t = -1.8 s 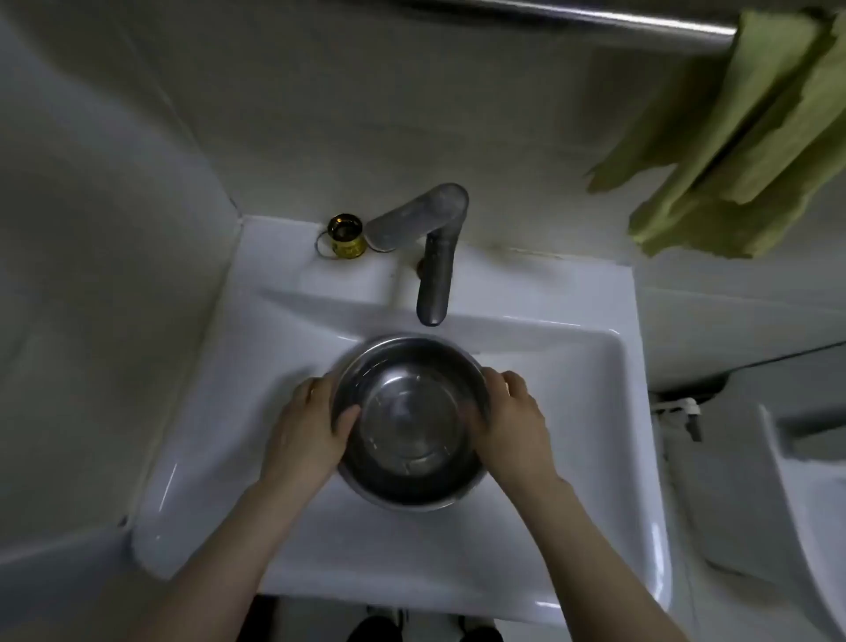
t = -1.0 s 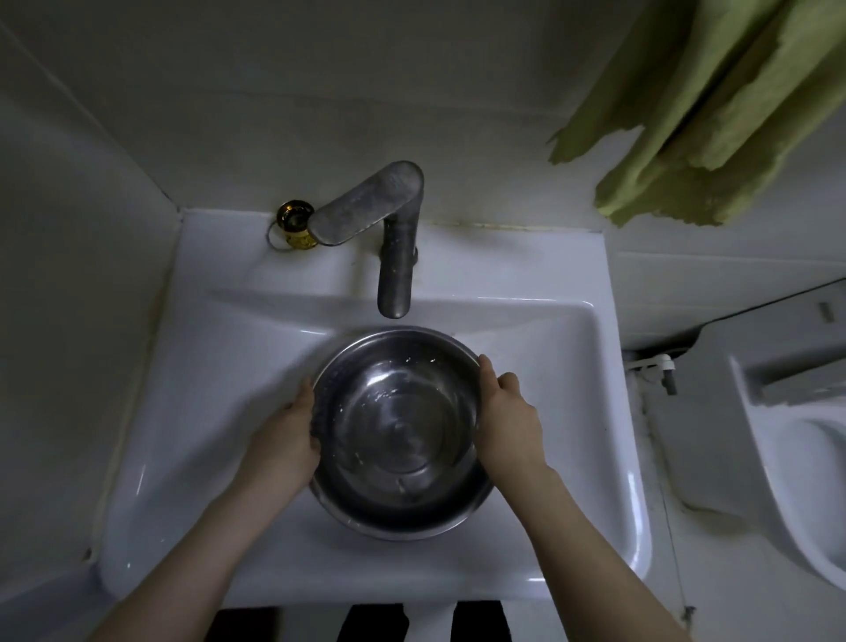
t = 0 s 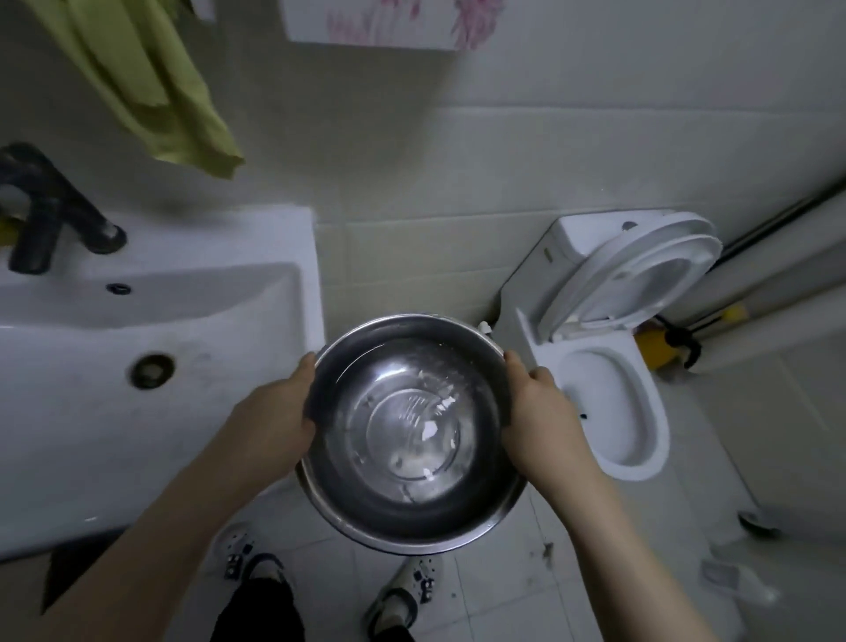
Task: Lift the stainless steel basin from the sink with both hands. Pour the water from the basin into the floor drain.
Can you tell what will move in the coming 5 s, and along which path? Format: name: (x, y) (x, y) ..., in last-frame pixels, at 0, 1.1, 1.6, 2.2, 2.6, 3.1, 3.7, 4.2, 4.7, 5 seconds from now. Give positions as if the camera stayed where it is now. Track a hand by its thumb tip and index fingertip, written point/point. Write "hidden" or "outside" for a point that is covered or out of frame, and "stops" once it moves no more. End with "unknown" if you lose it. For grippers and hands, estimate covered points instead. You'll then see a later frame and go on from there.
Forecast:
stainless steel basin: (412, 433) (474, 373) (449, 375) (456, 372) (456, 368) (457, 362) (459, 357) stops
left hand: (313, 406)/(326, 340) (438, 370)/(423, 345) (424, 378)/(407, 365) (430, 387)/(418, 379) (430, 384)/(419, 375) (432, 377)/(421, 368) (432, 377)/(418, 365) (433, 377)/(423, 365) stops
right hand: (509, 405)/(505, 344) (510, 356)/(498, 327) (475, 350)/(461, 333) (468, 344)/(456, 334) (468, 341)/(456, 331) (467, 334)/(452, 320) (468, 329)/(454, 317) stops

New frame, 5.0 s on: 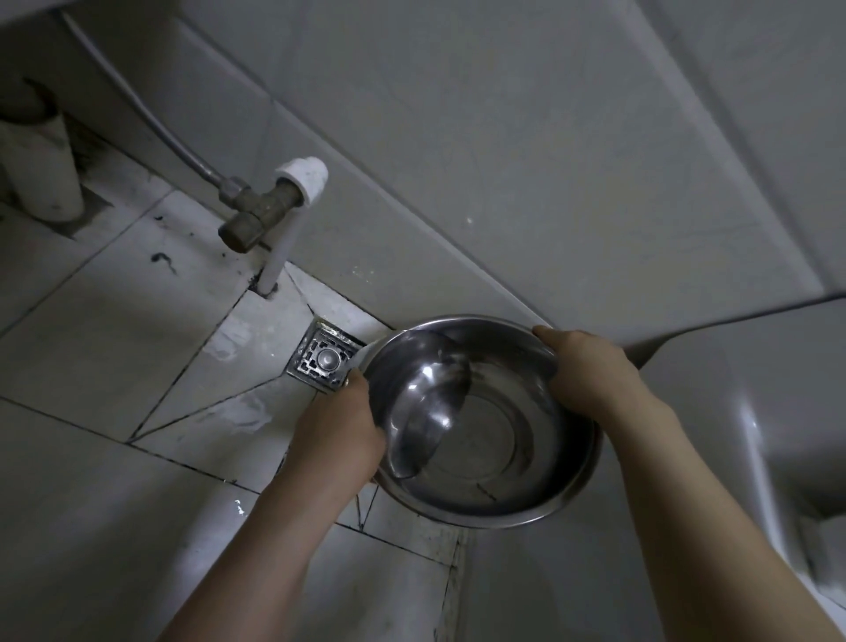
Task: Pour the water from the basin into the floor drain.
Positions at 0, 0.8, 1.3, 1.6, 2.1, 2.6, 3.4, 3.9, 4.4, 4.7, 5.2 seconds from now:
stainless steel basin: (480, 421) (486, 423) (482, 418) (479, 415) (471, 410) (466, 403) (444, 384) (435, 376) (422, 374) (425, 376) (439, 408)
left hand: (368, 421)/(371, 373) (363, 417)/(383, 394) (362, 420)/(379, 396) (362, 421)/(376, 396) (357, 426)/(372, 409) (355, 430)/(373, 415) (346, 431)/(367, 409) (337, 431)/(365, 414) (336, 437)/(361, 408) (328, 440)/(361, 413) (347, 365)/(342, 358)
right hand: (550, 370)/(531, 324) (553, 375)/(541, 339) (547, 361)/(530, 337) (540, 352)/(524, 333) (532, 339)/(519, 327) (521, 328)/(514, 309) (492, 295)/(488, 275) (477, 285)/(476, 270) (455, 272)/(458, 255) (459, 268)/(459, 255) (524, 380)/(527, 354)

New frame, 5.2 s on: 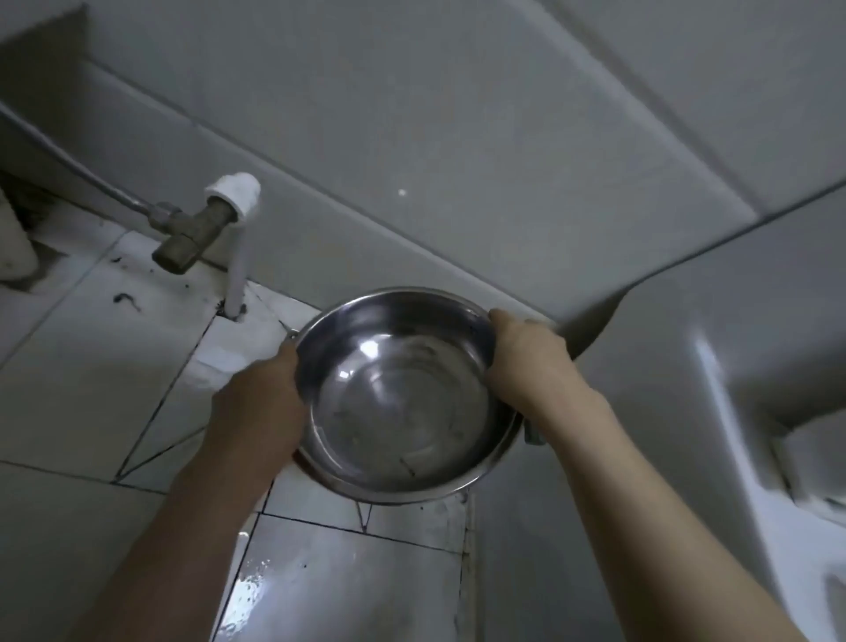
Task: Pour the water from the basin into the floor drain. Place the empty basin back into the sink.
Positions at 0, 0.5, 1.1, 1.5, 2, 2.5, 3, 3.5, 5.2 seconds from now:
stainless steel basin: (407, 394) (465, 312) hidden hidden hidden hidden hidden hidden hidden
left hand: (308, 367)/(304, 362) (330, 208)/(349, 168) unknown
right hand: (488, 353)/(490, 329) (611, 337)/(585, 285) unknown

